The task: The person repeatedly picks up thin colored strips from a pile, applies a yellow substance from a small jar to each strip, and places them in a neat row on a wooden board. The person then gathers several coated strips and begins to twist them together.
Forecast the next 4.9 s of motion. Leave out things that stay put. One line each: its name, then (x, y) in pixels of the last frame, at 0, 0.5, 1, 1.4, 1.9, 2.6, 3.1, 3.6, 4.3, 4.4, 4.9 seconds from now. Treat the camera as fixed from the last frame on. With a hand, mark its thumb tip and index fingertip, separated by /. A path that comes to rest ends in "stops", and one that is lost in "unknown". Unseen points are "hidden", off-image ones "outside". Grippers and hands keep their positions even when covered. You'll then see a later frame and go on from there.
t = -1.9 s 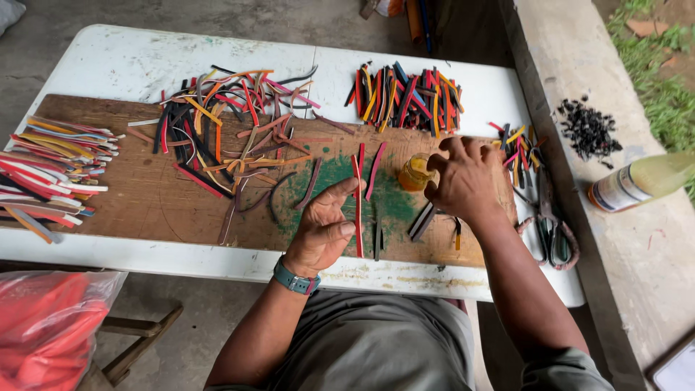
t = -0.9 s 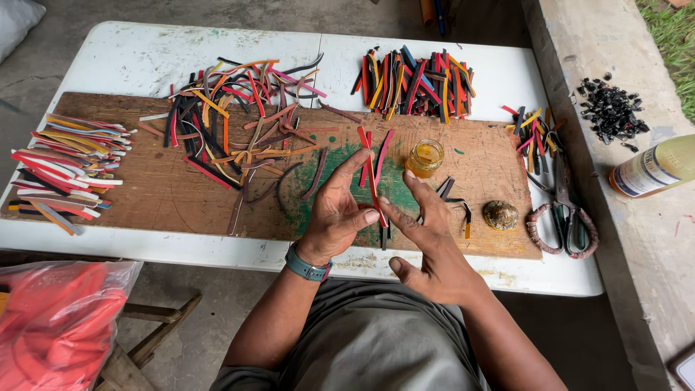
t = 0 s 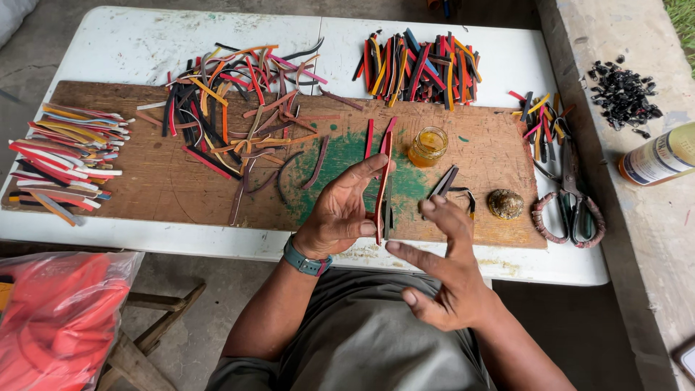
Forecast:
red strip: (382, 191) (384, 206) (363, 173) (358, 150) stops
yellow strip: (287, 141) (287, 141) (287, 141) hidden hidden (275, 121) (262, 114) (351, 201) (372, 211) stops
left hand: (373, 228)/(383, 158) (372, 243)/(388, 167) (361, 202)/(360, 142) (355, 167)/(361, 128) (282, 134)/(278, 115) (278, 106)/(277, 104) (255, 102)/(244, 84) (350, 201)/(353, 186) (369, 210)/(372, 187) stops
right hand: (403, 296)/(392, 253) (395, 258)/(387, 214) (438, 280)/(429, 239) (537, 243)/(554, 206) (487, 219)/(505, 191) (445, 167)/(447, 143) (430, 166)/(433, 142) (429, 171)/(433, 147) (433, 174)/(433, 145) (429, 174)/(431, 148) (428, 175)/(433, 153)

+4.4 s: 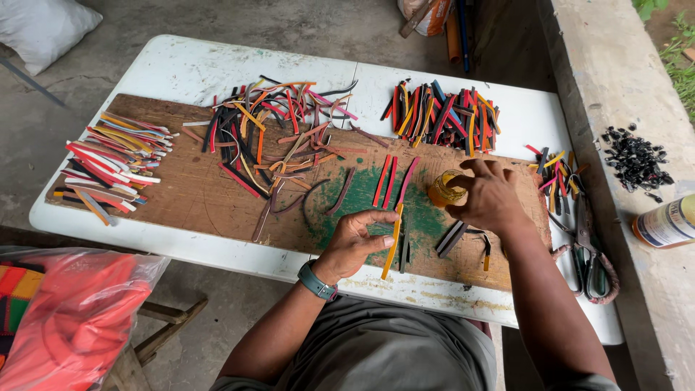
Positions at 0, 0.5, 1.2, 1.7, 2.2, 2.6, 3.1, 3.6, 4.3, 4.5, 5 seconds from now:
yellow strip: (393, 241) (393, 242) (401, 235) (418, 248) (418, 247) (410, 234) (419, 228) (427, 237) (419, 234) (413, 231) (406, 224)
left hand: (392, 242)/(397, 219) (392, 242)/(397, 222) (390, 235)/(395, 206) (404, 245)/(415, 212) (402, 245)/(414, 213) (395, 234)/(404, 204) (397, 242)/(410, 207) (402, 246)/(417, 209) (399, 240)/(412, 204) (393, 236)/(404, 204) (386, 245)/(397, 206)
right hand: (449, 213)/(452, 188) (447, 214)/(453, 193) (448, 229)/(452, 196) (438, 255)/(444, 205) (433, 253)/(435, 213) (461, 201)/(461, 182) (455, 227)/(456, 188) (442, 269)/(437, 221) (429, 274)/(427, 229) (439, 251)/(441, 223) (453, 203)/(456, 185)

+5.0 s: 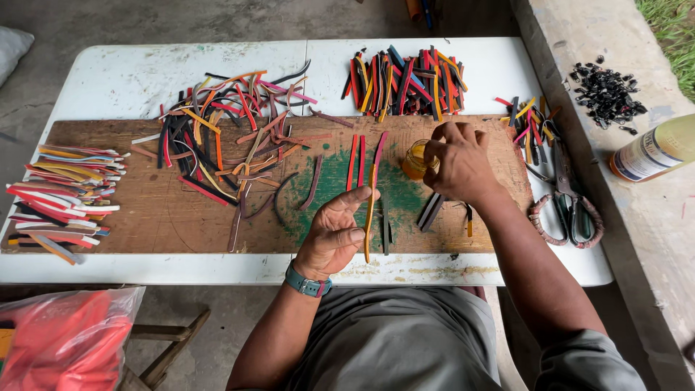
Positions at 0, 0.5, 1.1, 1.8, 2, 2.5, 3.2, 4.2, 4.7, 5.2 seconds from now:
yellow strip: (370, 213) (371, 211) (372, 206) (365, 199) (367, 196) (373, 206) (364, 224) (345, 164) stops
left hand: (360, 235)/(365, 193) (361, 237)/(368, 185) (361, 233)/(368, 181) (356, 233)/(362, 173) (359, 229)/(364, 167) (365, 237)/(372, 175) (351, 251)/(362, 185) (308, 166)/(300, 141) (312, 195)/(306, 175) (312, 198)/(302, 179)
right hand: (428, 177)/(430, 158) (390, 255)/(380, 210) (385, 277)/(375, 240) (421, 175)/(425, 158) (403, 244)/(393, 200) (387, 293)/(372, 248) (401, 219)/(396, 174) (523, 221)/(542, 190) (511, 224)/(531, 196) (475, 225)/(487, 198)

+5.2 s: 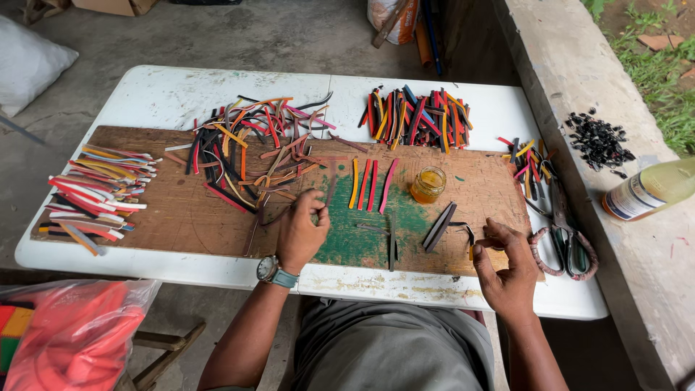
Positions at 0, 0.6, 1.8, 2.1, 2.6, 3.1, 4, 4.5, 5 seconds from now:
purplish-brown strip: (329, 193) (338, 203) (333, 208) (348, 212) (345, 225) (360, 230) (367, 245) (290, 211) (285, 209)
left hand: (325, 212)/(318, 192) (339, 226)/(340, 214) (334, 227)/(324, 204) (334, 228)/(330, 208) (337, 235)/(331, 217) (342, 245)/(353, 230) (358, 261)/(360, 252) (276, 222)/(276, 215) (248, 163)/(235, 164)
right hand: (478, 246)/(491, 221) (437, 201)/(437, 174) (435, 205)/(437, 184) (417, 210)/(435, 160) (363, 228)/(360, 192) (381, 231)/(377, 205) (386, 231)/(387, 198) (361, 267)/(360, 249) (412, 235)/(414, 212)

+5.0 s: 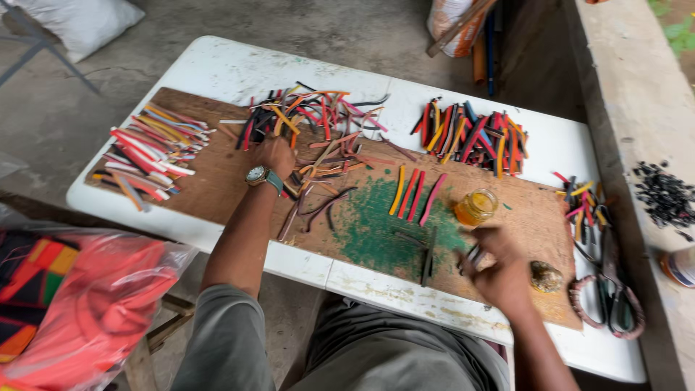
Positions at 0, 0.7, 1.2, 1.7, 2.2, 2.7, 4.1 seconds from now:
orange strip: (294, 133) (272, 118) (363, 220) (417, 255) (443, 269) (442, 271) (442, 253)
left hand: (295, 151)/(283, 150) (267, 121)/(263, 119) (358, 221)/(360, 213) (407, 246)/(412, 234) (430, 261)/(444, 234) (429, 262)/(444, 236) (422, 263)/(438, 223)
right hand: (458, 254)/(463, 232) (468, 233)/(478, 209) (482, 233)/(490, 207) (484, 244)/(489, 221) (468, 292)/(466, 244) (469, 285)/(472, 239) (442, 281)/(452, 232)

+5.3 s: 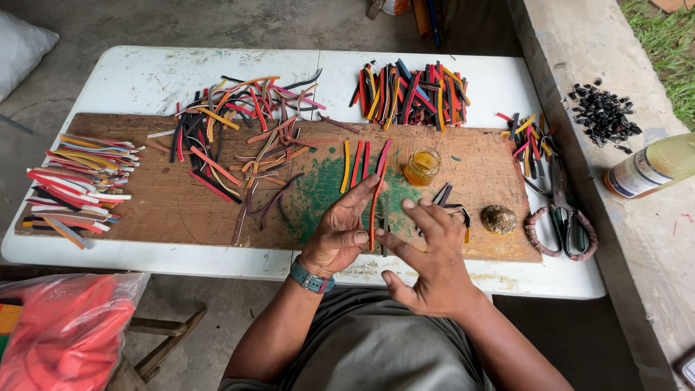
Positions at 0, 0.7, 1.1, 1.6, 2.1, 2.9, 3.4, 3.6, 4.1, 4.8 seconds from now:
orange strip: (376, 204) (378, 212) (378, 207) (372, 203) (371, 198) (379, 207) (381, 225) (345, 212) (345, 193) (329, 189)
round crusty brown jar lid: (498, 219) (498, 219) (498, 219) (498, 219) (498, 219) (498, 219) (498, 219) (498, 219) (507, 212) (426, 142)
left hand: (364, 236)/(376, 177) (367, 241)/(382, 182) (370, 240)/(378, 180) (367, 232)/(369, 177) (368, 226)/(372, 172) (367, 239)/(379, 179) (372, 252)/(382, 194) (346, 239)/(344, 187) (345, 215)/(342, 172) (319, 183)/(308, 157)
right hand: (384, 270)/(377, 231) (384, 272)/(378, 236) (392, 275)/(390, 231) (428, 176)/(428, 163) (392, 273)/(389, 229) (389, 301)/(379, 258) (409, 231)/(409, 193) (483, 201)/(498, 166) (511, 216)/(524, 201) (423, 153)/(428, 135)

